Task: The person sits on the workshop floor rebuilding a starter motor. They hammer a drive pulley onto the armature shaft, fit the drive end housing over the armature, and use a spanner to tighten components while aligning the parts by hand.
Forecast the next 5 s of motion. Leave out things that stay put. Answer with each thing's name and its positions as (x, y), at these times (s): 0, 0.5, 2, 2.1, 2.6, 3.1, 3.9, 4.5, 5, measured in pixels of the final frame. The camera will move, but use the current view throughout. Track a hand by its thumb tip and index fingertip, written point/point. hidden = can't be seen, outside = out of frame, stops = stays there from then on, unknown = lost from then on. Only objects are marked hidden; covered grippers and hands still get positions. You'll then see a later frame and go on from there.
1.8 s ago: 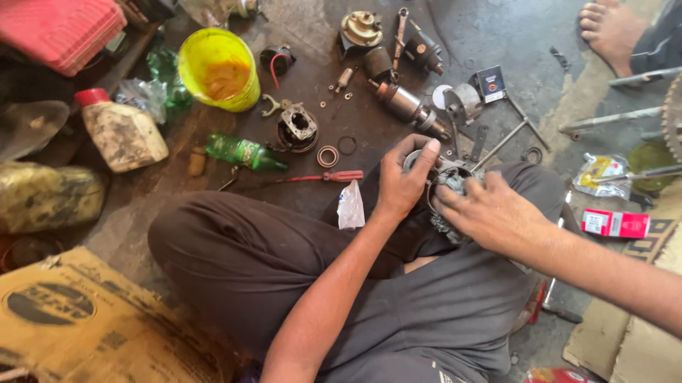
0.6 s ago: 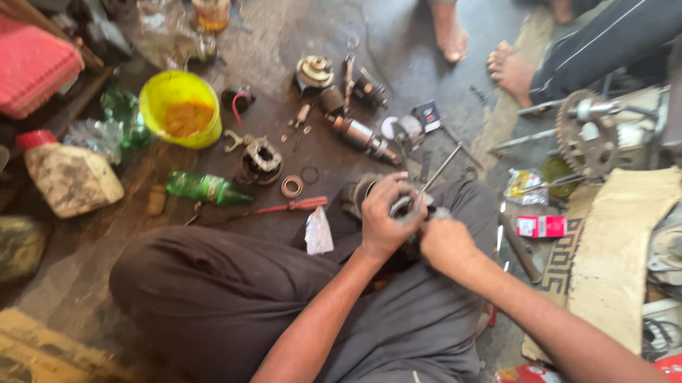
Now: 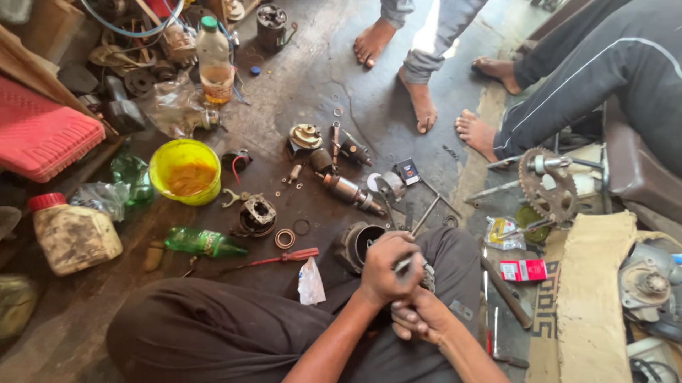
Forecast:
aluminium drive end housing: (413, 268) (412, 262) (424, 265) (434, 265) (417, 253) (413, 268) (430, 263) (460, 322) (442, 294)
grey cotton waste rag: (427, 279) (430, 265) hidden hidden hidden hidden hidden outside (426, 380)
left hand: (417, 255)/(415, 250) (415, 249)/(413, 246) (438, 257)/(435, 254) (446, 259)/(439, 255) (429, 236)/(424, 240) (412, 246)/(414, 249) (435, 288)/(413, 224) (438, 374)/(466, 273) (440, 337)/(443, 257)
right hand: (391, 297)/(400, 301) (418, 282)/(420, 286) (424, 285)/(425, 285) (436, 286)/(433, 278) (404, 301)/(407, 288) (387, 315)/(380, 285) (420, 301)/(432, 296) (448, 382)/(425, 347) (406, 340)/(409, 302)

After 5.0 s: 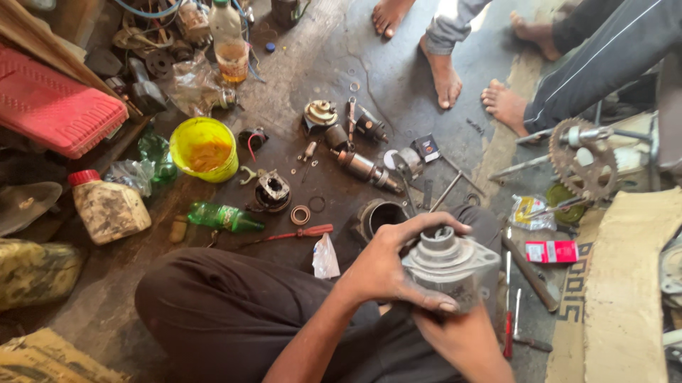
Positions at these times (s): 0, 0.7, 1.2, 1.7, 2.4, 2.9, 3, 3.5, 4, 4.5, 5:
aluminium drive end housing: (448, 268) (440, 268) (395, 220) (434, 256) (411, 237) (392, 218) (392, 218) (392, 218) (388, 224) (391, 226) (394, 227)
grey cotton waste rag: (438, 355) (422, 325) (456, 295) (651, 294) (520, 270) stops
ball bearing: (300, 215) (300, 215) (300, 215) (300, 215) (300, 215) (300, 215) (297, 216) (306, 288) (393, 221) stops
left hand: (447, 311)/(454, 233) (415, 294)/(445, 222) (360, 196)/(394, 199) (398, 212)/(456, 233) (317, 229)/(295, 227) (172, 281)/(111, 324) (165, 285)/(97, 328) (268, 239)/(256, 234) (367, 260)/(363, 205) (365, 261)/(362, 211) (367, 258)/(365, 215)
right hand: (420, 316)/(424, 279) (414, 318)/(423, 268) (465, 335)/(485, 281) (590, 305)/(636, 254) (410, 265)/(421, 208) (306, 244)/(301, 222) (295, 229)/(293, 215) (300, 304)/(309, 287) (390, 249)/(404, 226) (390, 250)/(400, 224) (404, 234)/(401, 219)

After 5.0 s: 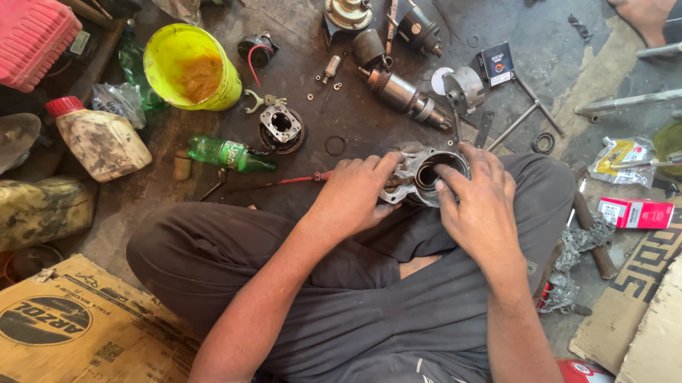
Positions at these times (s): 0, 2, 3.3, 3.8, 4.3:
aluminium drive end housing: (428, 178) (436, 178) stops
wooden-handled hammer: (593, 234) (653, 230) (583, 253) (600, 226) hidden
left hand: (393, 206)/(395, 157) (419, 203)/(434, 134) (427, 207)/(442, 142) (424, 200)/(443, 141) (418, 206)/(435, 138)
right hand: (440, 185)/(439, 166) outside (565, 224)/(570, 238) (563, 208)/(570, 218) (668, 234)/(676, 240)

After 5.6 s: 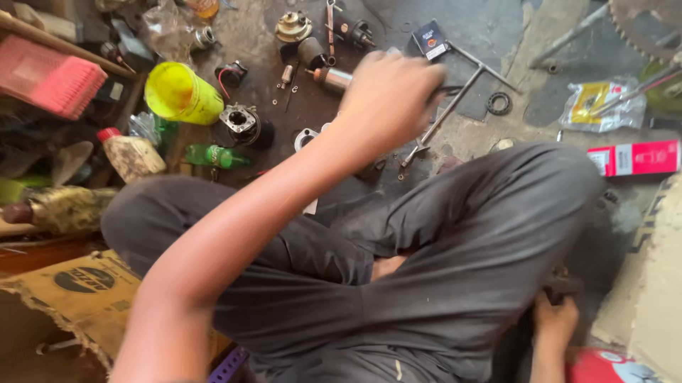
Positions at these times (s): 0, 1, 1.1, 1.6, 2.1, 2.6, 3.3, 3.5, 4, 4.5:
wooden-handled hammer: (559, 287) outside (675, 287) (520, 183) (475, 151) (526, 164) (470, 152) (421, 132) (452, 136) (494, 191)
steel punch: (442, 89) (395, 87) (386, 117) (418, 142) (427, 148) (392, 136) (413, 142) (414, 142) (424, 152) (338, 109)
left hand: (442, 100)/(434, 90) (392, 122)/(387, 103) (377, 133)/(373, 110) (393, 149)/(399, 128) (389, 151)/(405, 129) (383, 143)/(383, 127) (382, 147)/(389, 130) (386, 147)/(393, 131) (393, 150)/(395, 138) (350, 164)/(324, 134)
right hand: (536, 282)/(549, 278) (669, 289)/(627, 290) (668, 281)/(626, 283) (517, 209)/(522, 197) (453, 162)/(455, 130) (514, 178)/(520, 177) (459, 179)/(472, 152) (423, 155)/(435, 125) (466, 140)/(469, 132) (476, 172)/(478, 168)

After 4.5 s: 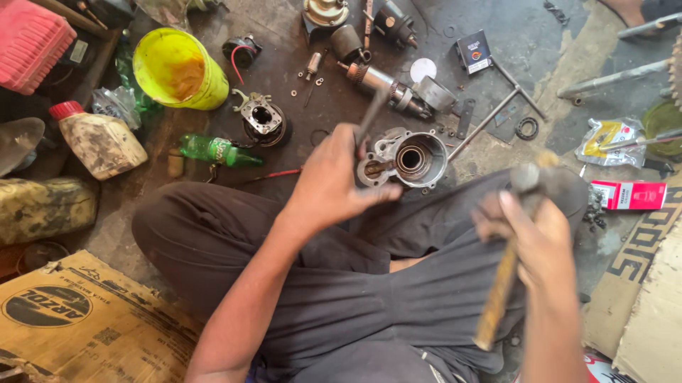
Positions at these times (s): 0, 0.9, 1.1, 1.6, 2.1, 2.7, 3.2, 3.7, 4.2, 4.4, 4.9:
wooden-handled hammer: (520, 218) (550, 218) (557, 211) (562, 201) (527, 184) (600, 224) (547, 191) (532, 174) (597, 246) (558, 238) (535, 227)
steel punch: (371, 115) (452, 160) (461, 164) (470, 167) (472, 166) (411, 146) (443, 162) (460, 163) (328, 109) (365, 150) (432, 162)
left hand: (392, 184)/(363, 147) (485, 161)/(455, 165) (479, 173)/(455, 169) (473, 176)/(463, 169) (476, 176)/(477, 169) (445, 157)/(411, 161) (444, 172)/(453, 161) (454, 175)/(458, 160) (380, 127)/(349, 135) (382, 139)/(360, 126) (483, 153)/(463, 167)
right hand: (507, 199)/(504, 192) (540, 199)/(533, 200) (542, 211)/(539, 211) (542, 213)/(551, 194) (526, 202)/(548, 191) (588, 240)/(572, 237) (528, 212)/(529, 202) (518, 220)/(546, 192) (587, 253)/(572, 255) (552, 251)/(539, 252) (529, 242)/(516, 243)

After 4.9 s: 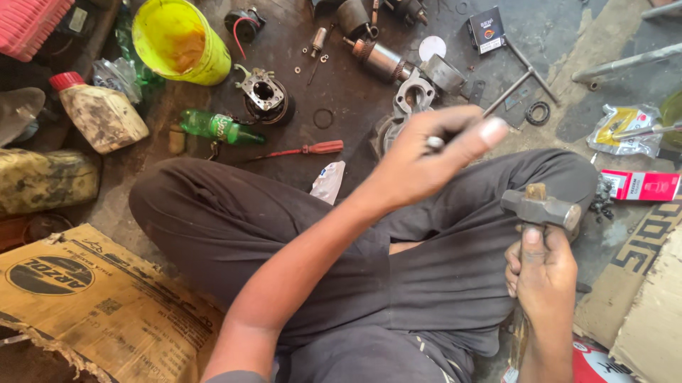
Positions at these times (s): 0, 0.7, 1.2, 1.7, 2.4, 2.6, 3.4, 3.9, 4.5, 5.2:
wooden-handled hammer: (539, 215) (573, 188) (634, 275) (609, 233) (556, 214) (560, 215) (602, 173) (653, 243) (553, 223) (555, 216)
steel punch: (436, 143) (469, 160) (478, 161) (359, 110) (403, 133) (431, 143) (464, 150) (413, 123) (421, 100) (436, 139)
left hand: (488, 133)/(468, 149) (478, 166)/(473, 157) (479, 167)/(478, 157) (429, 133)/(395, 110) (459, 132)/(442, 144) (473, 139)/(453, 148) (481, 156)/(472, 147) (471, 137)/(447, 144) (443, 127)/(432, 105) (459, 138)/(444, 143)
right hand: (532, 229)/(519, 230) (562, 214)/(555, 209) (528, 204)/(557, 194) (595, 248)/(575, 243) (548, 232)/(533, 230) (552, 233)/(536, 229) (517, 201)/(543, 183) (653, 266)/(615, 258) (547, 240)/(532, 240) (549, 233)/(529, 234)

